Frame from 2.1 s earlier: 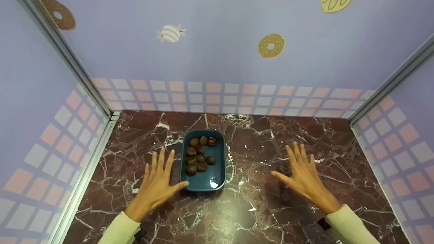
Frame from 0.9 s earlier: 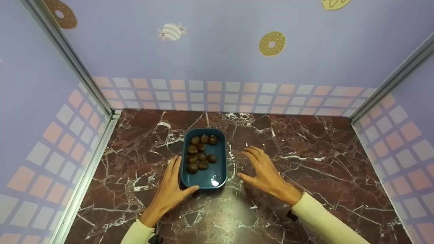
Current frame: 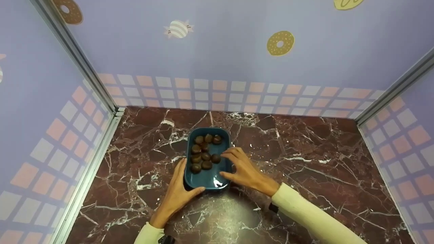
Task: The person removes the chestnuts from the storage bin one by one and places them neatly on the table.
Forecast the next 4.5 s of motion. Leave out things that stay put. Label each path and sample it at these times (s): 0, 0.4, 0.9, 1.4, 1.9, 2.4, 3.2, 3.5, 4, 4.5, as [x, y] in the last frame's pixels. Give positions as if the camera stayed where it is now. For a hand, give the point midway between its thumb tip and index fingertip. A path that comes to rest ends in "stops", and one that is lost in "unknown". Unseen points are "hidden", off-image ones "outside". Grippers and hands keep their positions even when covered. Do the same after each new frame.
brown chestnut: [207, 165] [207, 165] [207, 165] [205, 164] [206, 166] [206, 166] [210, 165] [215, 164] [227, 161] [239, 159]
right hand: [219, 161] [212, 162] [206, 163] [203, 163] [203, 164] [204, 164] [207, 163] [212, 162] [223, 159] [235, 157]

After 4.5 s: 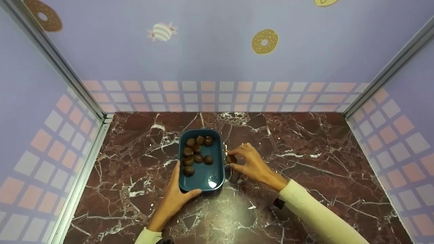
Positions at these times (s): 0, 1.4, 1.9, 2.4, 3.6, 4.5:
brown chestnut: [231, 159] [252, 156] stops
right hand: [227, 157] [248, 153] [249, 153] [244, 151] [219, 156] [208, 158]

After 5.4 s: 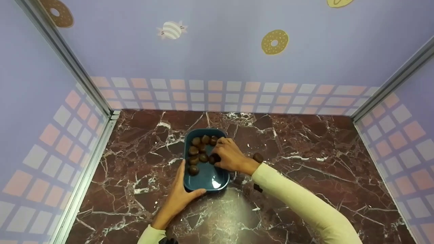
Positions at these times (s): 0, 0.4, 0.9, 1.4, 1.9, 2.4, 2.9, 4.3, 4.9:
brown chestnut: [213, 159] [212, 159] [213, 158] [217, 166] [227, 167] [239, 165] [251, 164] [272, 161] [274, 160]
right hand: [210, 157] [211, 156] [211, 155] [214, 164] [223, 165] [236, 162] [248, 161] [268, 159] [270, 158]

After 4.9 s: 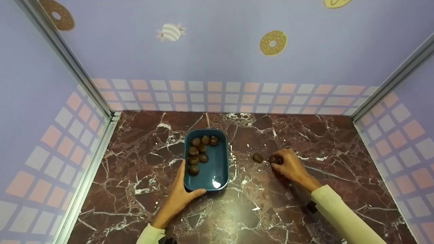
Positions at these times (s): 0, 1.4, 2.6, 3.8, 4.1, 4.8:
brown chestnut: [214, 141] [214, 141] [214, 141] [215, 142] [215, 143] [216, 150]
right hand: [270, 158] [245, 156] [218, 156] [211, 143] [210, 142] [216, 149]

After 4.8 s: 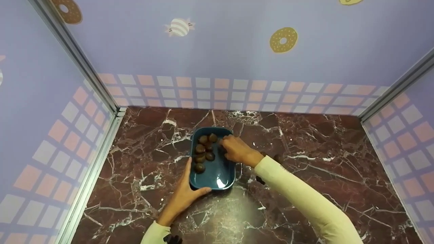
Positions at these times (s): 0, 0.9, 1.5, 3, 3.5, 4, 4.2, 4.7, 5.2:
brown chestnut: [222, 148] [225, 153] [239, 154] [278, 156] [287, 159] [292, 161] [292, 161] [294, 163] [296, 163]
right hand: [222, 147] [219, 151] [233, 153] [274, 153] [285, 155] [289, 157] [290, 157] stops

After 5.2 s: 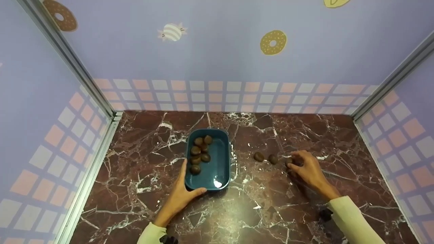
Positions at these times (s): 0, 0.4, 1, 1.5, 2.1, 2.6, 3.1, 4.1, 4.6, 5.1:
brown chestnut: [205, 158] [205, 158] [205, 158] [205, 158] [205, 158] [205, 158] [205, 158] [205, 163] [206, 159] [220, 160]
right hand: [286, 156] [277, 152] [253, 152] [243, 152] [226, 154] [213, 154] [205, 154] [203, 161] [204, 157] [218, 158]

